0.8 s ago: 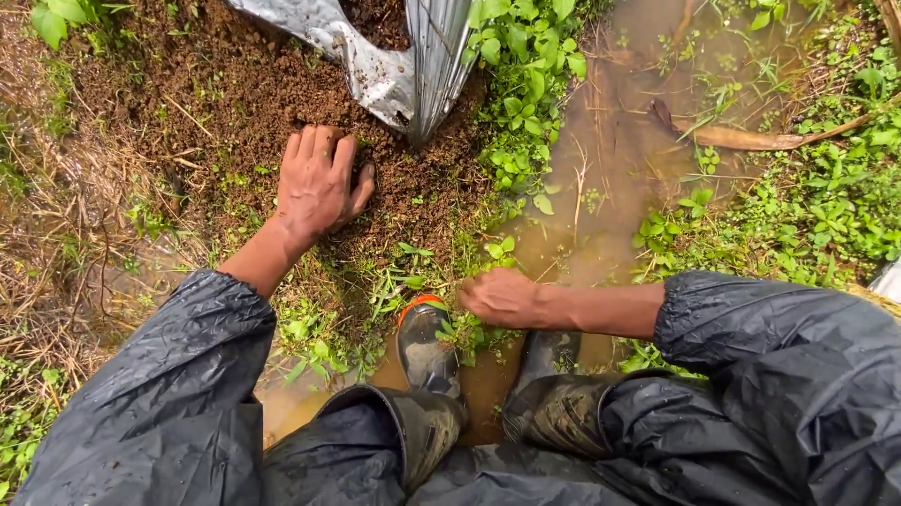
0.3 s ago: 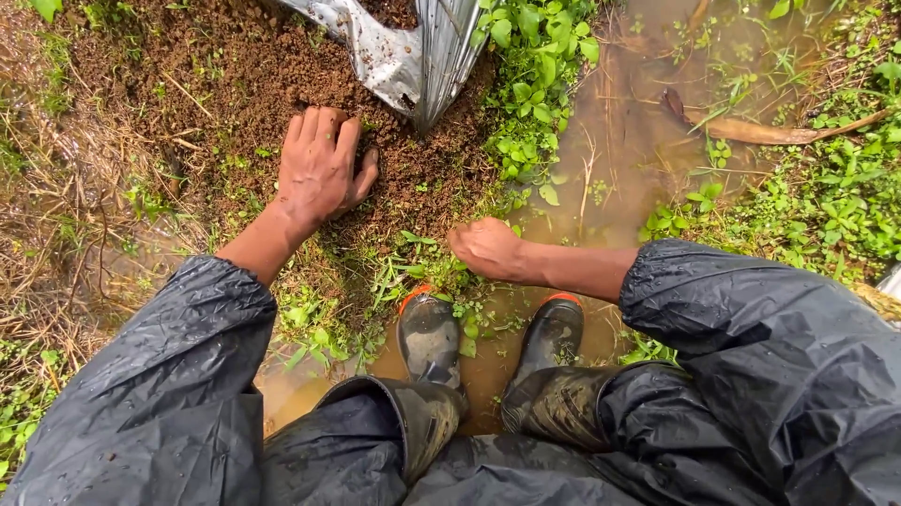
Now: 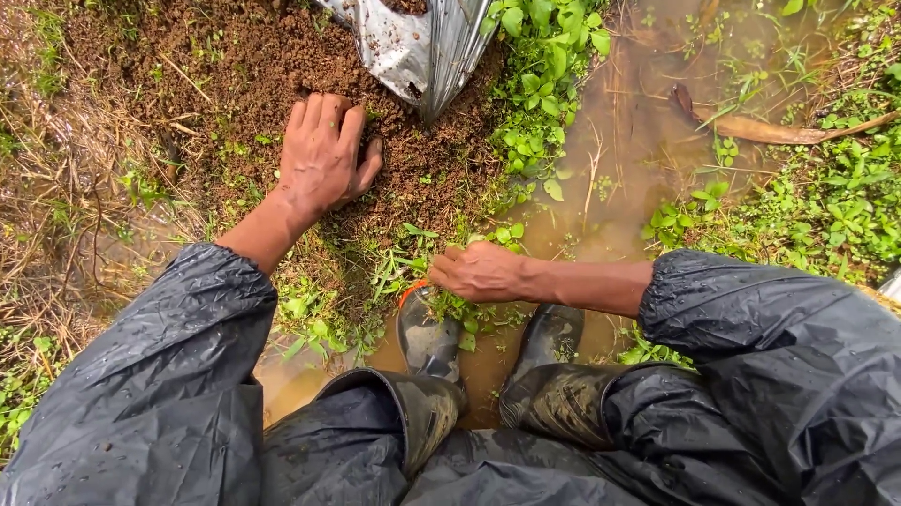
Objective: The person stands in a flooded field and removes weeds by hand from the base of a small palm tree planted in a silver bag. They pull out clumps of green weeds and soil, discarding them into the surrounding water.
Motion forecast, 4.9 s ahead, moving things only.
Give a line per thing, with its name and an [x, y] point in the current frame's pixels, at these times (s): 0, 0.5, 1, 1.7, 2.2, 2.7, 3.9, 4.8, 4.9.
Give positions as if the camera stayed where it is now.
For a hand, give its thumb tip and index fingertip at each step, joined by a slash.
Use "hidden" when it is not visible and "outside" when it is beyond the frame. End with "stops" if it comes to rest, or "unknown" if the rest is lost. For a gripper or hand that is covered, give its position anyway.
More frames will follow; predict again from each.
clump of green weeds: [455, 305] [444, 280] [476, 269] [473, 260] [482, 224] [455, 220] [463, 203] [437, 236] [434, 245]
left hand: [374, 144]/[355, 122] [379, 144]/[355, 120] [381, 215]/[368, 232] [437, 257]/[439, 271] [401, 218]/[400, 208] [366, 188]/[370, 178] [352, 169]/[355, 159] stops
right hand: [448, 279]/[441, 271] [428, 244]/[427, 234] [495, 254]/[495, 250] [488, 247]/[497, 254] [502, 208]/[507, 187] [435, 244]/[463, 209] [464, 213]/[472, 219] [438, 259]/[466, 242] [437, 256]/[464, 245]

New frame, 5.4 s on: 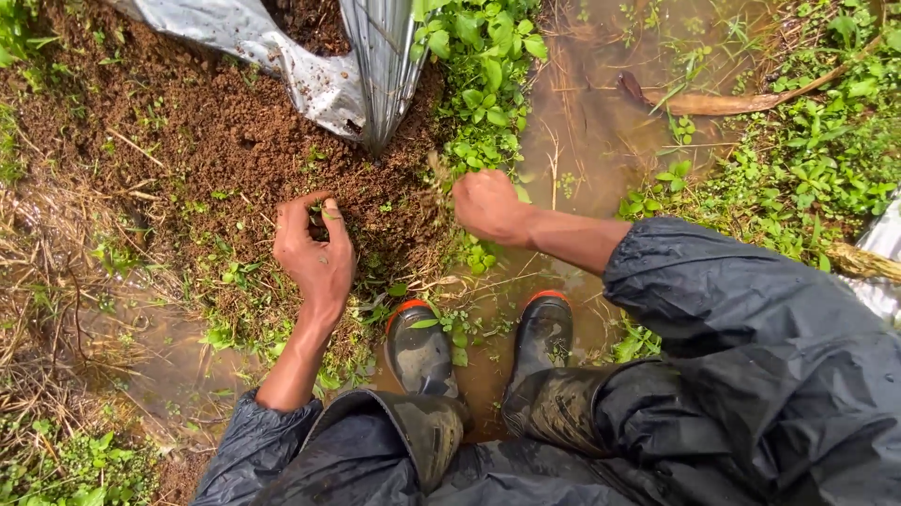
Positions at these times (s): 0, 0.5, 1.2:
clump of green weeds: [443, 176] [699, 212] hidden
left hand: [323, 206]/[328, 194] [457, 188]/[463, 182] [405, 172]/[408, 159]
right hand: [458, 199]/[470, 220] [720, 216]/[714, 238] [557, 159]/[561, 153]

